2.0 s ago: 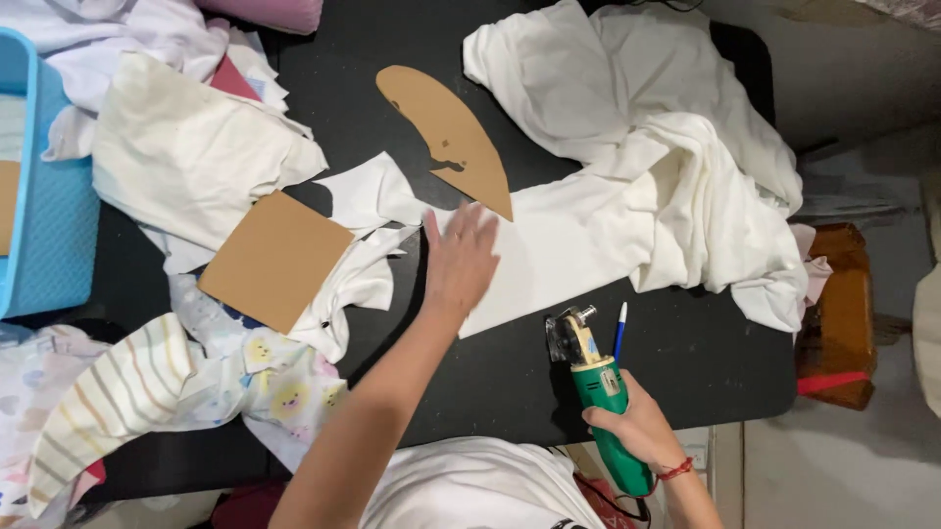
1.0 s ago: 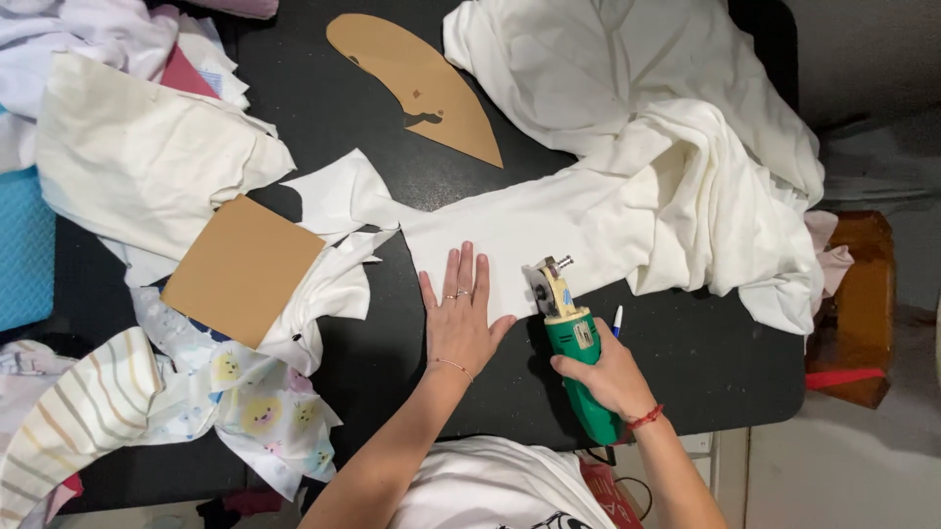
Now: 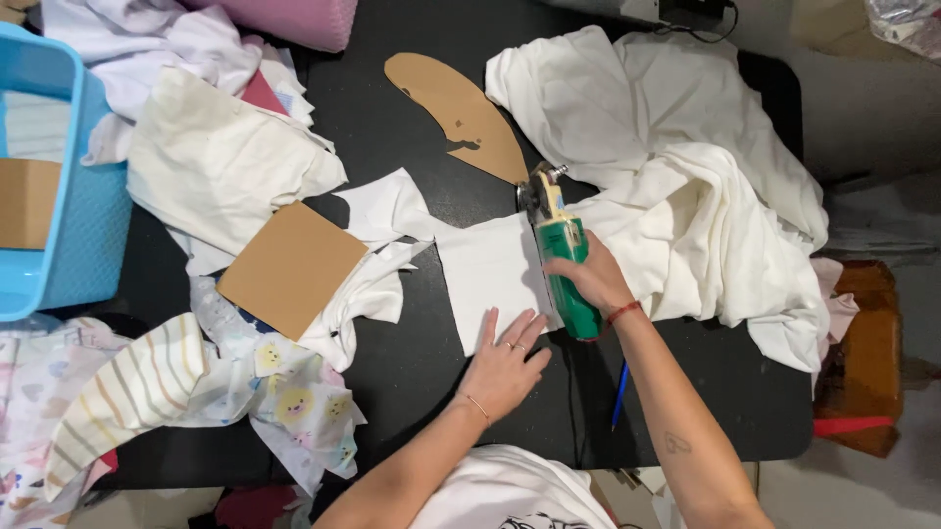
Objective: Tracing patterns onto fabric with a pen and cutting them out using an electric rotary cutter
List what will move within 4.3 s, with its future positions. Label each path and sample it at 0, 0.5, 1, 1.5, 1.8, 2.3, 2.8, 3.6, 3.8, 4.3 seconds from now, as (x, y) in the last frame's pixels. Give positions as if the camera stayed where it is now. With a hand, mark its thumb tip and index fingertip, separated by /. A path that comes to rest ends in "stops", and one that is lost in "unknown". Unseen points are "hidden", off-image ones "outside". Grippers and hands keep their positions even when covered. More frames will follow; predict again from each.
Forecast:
green electric rotary cutter: (562, 250) (609, 401) (578, 386) (562, 374) (543, 367) (496, 355) (459, 343) (695, 414) (689, 406) (659, 437)
white fabric square: (493, 279) (455, 349) (463, 349) (447, 343) (444, 344) (436, 354) (431, 357) (452, 367) stops
irregular white fabric scrap: (387, 209) (396, 232) (397, 230) (397, 230) (397, 230) (397, 230) (397, 230) (438, 259) (412, 268) outside
left hand: (539, 375)/(547, 350) (457, 432)/(463, 427) (415, 385)/(418, 366) (483, 397)/(495, 383) (485, 398)/(496, 382) (482, 400)/(494, 381) (482, 404)/(495, 380) (438, 241)/(428, 244) (417, 214)/(410, 203) outside
right hand: (540, 270)/(560, 247) (601, 427)/(604, 378) (578, 417)/(575, 366) (567, 403)/(561, 357) (551, 396)/(543, 347) (503, 384)/(507, 334) (474, 366)/(473, 318) (660, 414)/(718, 411) (655, 409)/(713, 402) (493, 348)/(496, 328)

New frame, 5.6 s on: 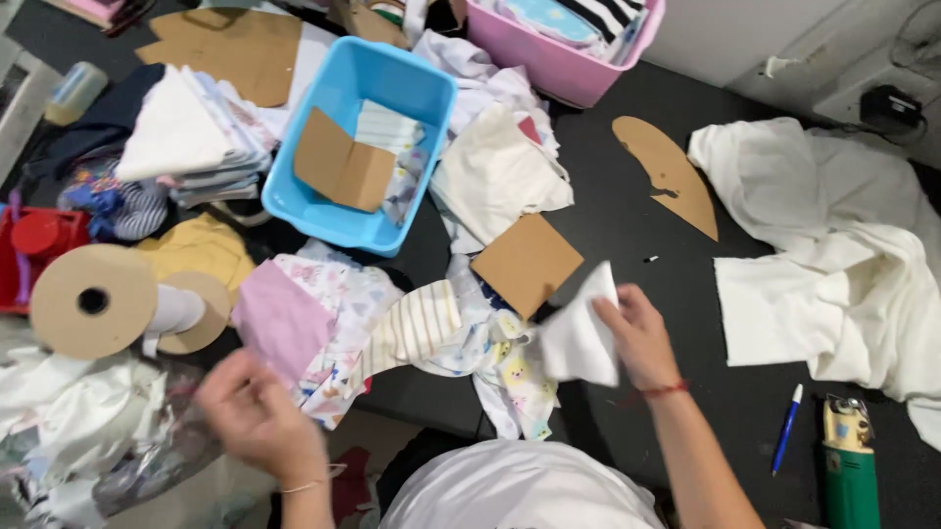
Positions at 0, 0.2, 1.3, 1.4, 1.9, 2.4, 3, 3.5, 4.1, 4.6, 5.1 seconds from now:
green electric rotary cutter: (850, 470) (850, 470) outside outside outside stops
large white fabric: (831, 257) (831, 257) (874, 243) (866, 242) outside (846, 246) (877, 261) (832, 270) (877, 219) (815, 257) (910, 250)
white fabric square: (581, 332) (539, 265) (602, 249) stops
left hand: (264, 376)/(248, 363) (403, 342)/(405, 332) (919, 256)/(859, 243) (933, 250)/(865, 242) outside (653, 281)/(650, 268) (740, 249)/(744, 241) (701, 191)/(694, 188) (622, 166)/(617, 162) (795, 317)/(798, 330) (841, 363)/(845, 272)
right hand: (596, 302)/(603, 305) (569, 276)/(583, 275) (873, 453)/(925, 436) (894, 447)/(917, 431) outside (907, 284)/(934, 253) (909, 394)/(873, 398) (820, 362)/(831, 336) outside outside outside

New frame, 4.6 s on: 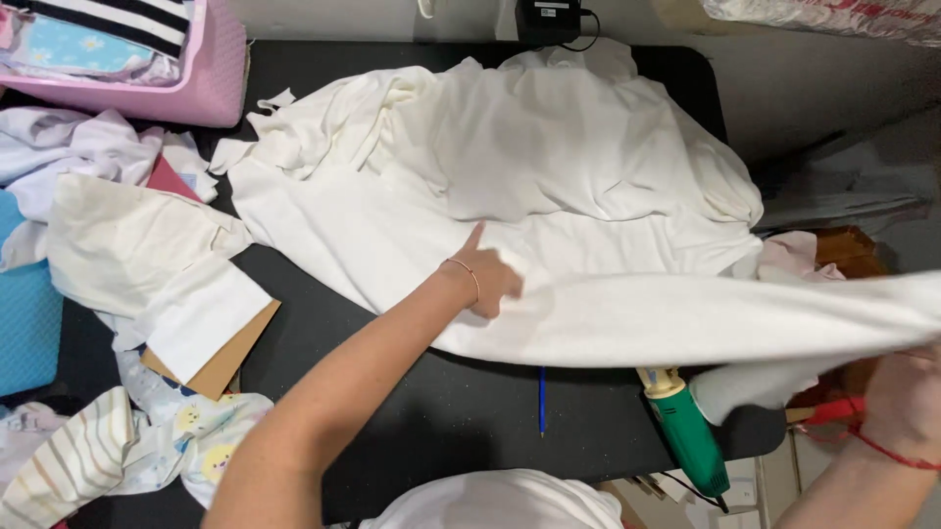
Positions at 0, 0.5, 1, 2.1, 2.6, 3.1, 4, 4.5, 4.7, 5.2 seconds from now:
large white fabric: (522, 213) (550, 200) (476, 173) (479, 221) (456, 227) (483, 280) (498, 271) (489, 286) (492, 274) (481, 236)
left hand: (486, 300)/(515, 304) (544, 334)/(535, 227) (320, 169)/(279, 95) unknown
right hand: (900, 317)/(888, 278) (497, 251)/(477, 201) (540, 342)/(535, 324) (590, 278)/(590, 299) (721, 276)/(704, 268) outside (768, 350)/(770, 343) (769, 390)/(782, 389) (756, 368)/(770, 377) (737, 284)/(733, 275)

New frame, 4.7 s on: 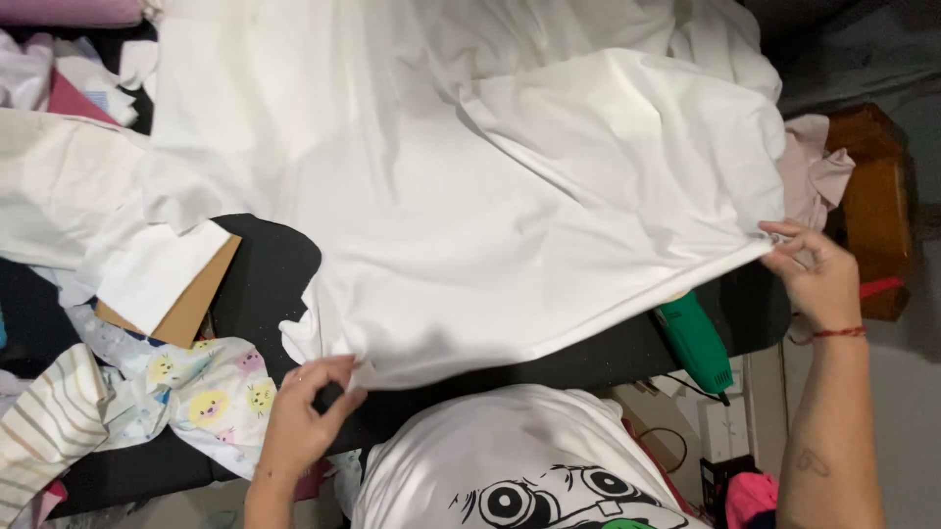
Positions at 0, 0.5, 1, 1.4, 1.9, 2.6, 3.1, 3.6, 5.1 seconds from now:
blue pen with white cap: (537, 304) (537, 304) (537, 304) (537, 304) (537, 304) (537, 304) (537, 304) (537, 304) (369, 242)
large white fabric: (470, 176) (454, 131) (447, 128) (456, 116) (457, 118) (455, 124) (462, 127) (449, 124) (409, 136)
left hand: (363, 393)/(349, 395) (314, 277)/(297, 295) (294, 261)/(301, 236) (300, 254)/(309, 230) (378, 212)/(364, 190) (311, 305)/(322, 314) (311, 248)/(318, 248) (308, 216)/(297, 194) (274, 229)/(247, 214)
right hand: (763, 255)/(778, 263) (747, 165)/(743, 155) (735, 151)/(736, 142) (678, 129)/(677, 129) (638, 113)/(644, 111) (677, 222)/(681, 236) (660, 158)/(658, 158) (624, 152)/(630, 139) (333, 252)/(341, 244)

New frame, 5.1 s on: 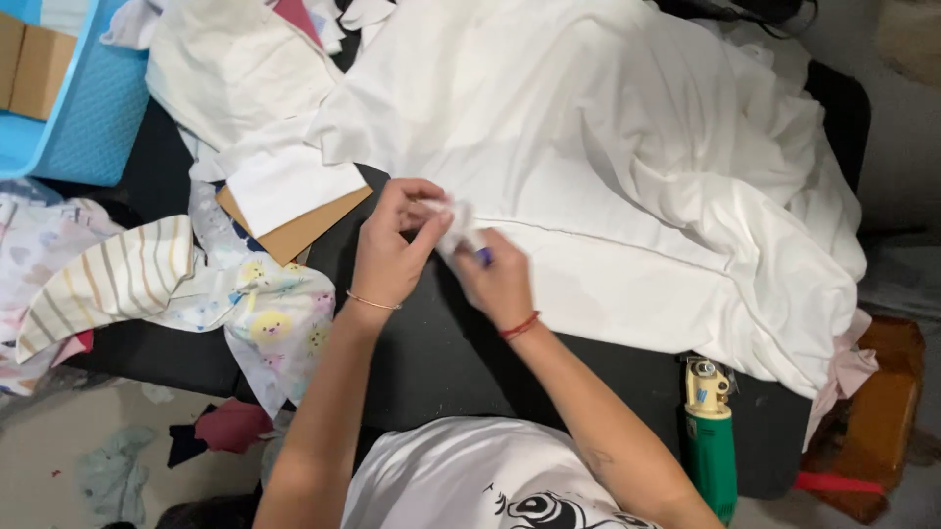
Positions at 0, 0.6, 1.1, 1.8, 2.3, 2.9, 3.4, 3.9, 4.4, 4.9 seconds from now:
green electric rotary cutter: (710, 438) (710, 438) (710, 438) (710, 438) (710, 438) (753, 422) (751, 431) stops
blue pen with white cap: (481, 254) (503, 275) (505, 304) (649, 340) (659, 341) (743, 445) (706, 354) (749, 412) (698, 343) (720, 308)
large white fabric: (588, 191) (591, 194) (504, 185) (584, 191) (582, 185) (589, 186) (599, 178) (585, 194) (594, 198) (594, 182)
left hand: (448, 215)/(434, 193) (443, 287)/(430, 286) outside (431, 303)/(428, 288) (418, 295)/(399, 293) (416, 296)/(407, 293) (422, 290)/(408, 284) (409, 299)/(399, 298) (438, 262)/(437, 247) (434, 247)/(417, 240)
right hand: (455, 250)/(466, 247) (459, 279)/(473, 280) (468, 322)/(465, 337) (641, 350)/(641, 343) (646, 350)/(654, 355) (709, 429)/(762, 428) (716, 364)/(716, 350) (757, 400)/(752, 389) (696, 340)/(686, 317) (696, 302)/(708, 296)

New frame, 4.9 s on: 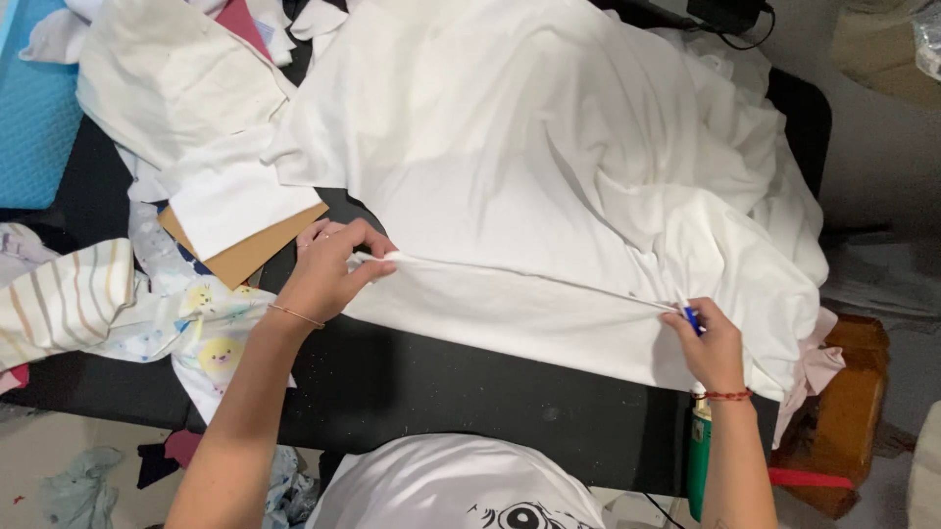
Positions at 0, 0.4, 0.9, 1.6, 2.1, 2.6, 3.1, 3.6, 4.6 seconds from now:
blue pen with white cap: (691, 317) (676, 307) (572, 302) (557, 347) (556, 352) (556, 353) (550, 352) (560, 359) (574, 366)
large white fabric: (559, 198) (559, 196) (573, 209) (551, 227) (551, 227) (551, 227) (551, 227) (551, 227) (581, 206)
square cardboard template: (257, 248) (257, 248) (257, 248) (260, 245) (170, 174) (30, 193) (190, 252) (218, 236) (207, 249)
left hand: (396, 267)/(379, 261) (406, 242)/(394, 229) (530, 318)/(530, 270) (278, 287)/(273, 274) (152, 246)/(121, 208) (56, 277)/(27, 245) (165, 289)/(187, 284) (219, 229)/(215, 212) (425, 148)/(411, 121)
right hand: (667, 313)/(678, 308) (651, 302)/(663, 299) (589, 293)/(557, 308) (523, 323)/(541, 338) (521, 330)/(537, 343) (521, 332)/(535, 346) (514, 332)/(529, 344) (527, 336)/(530, 337) (545, 339)/(530, 331)

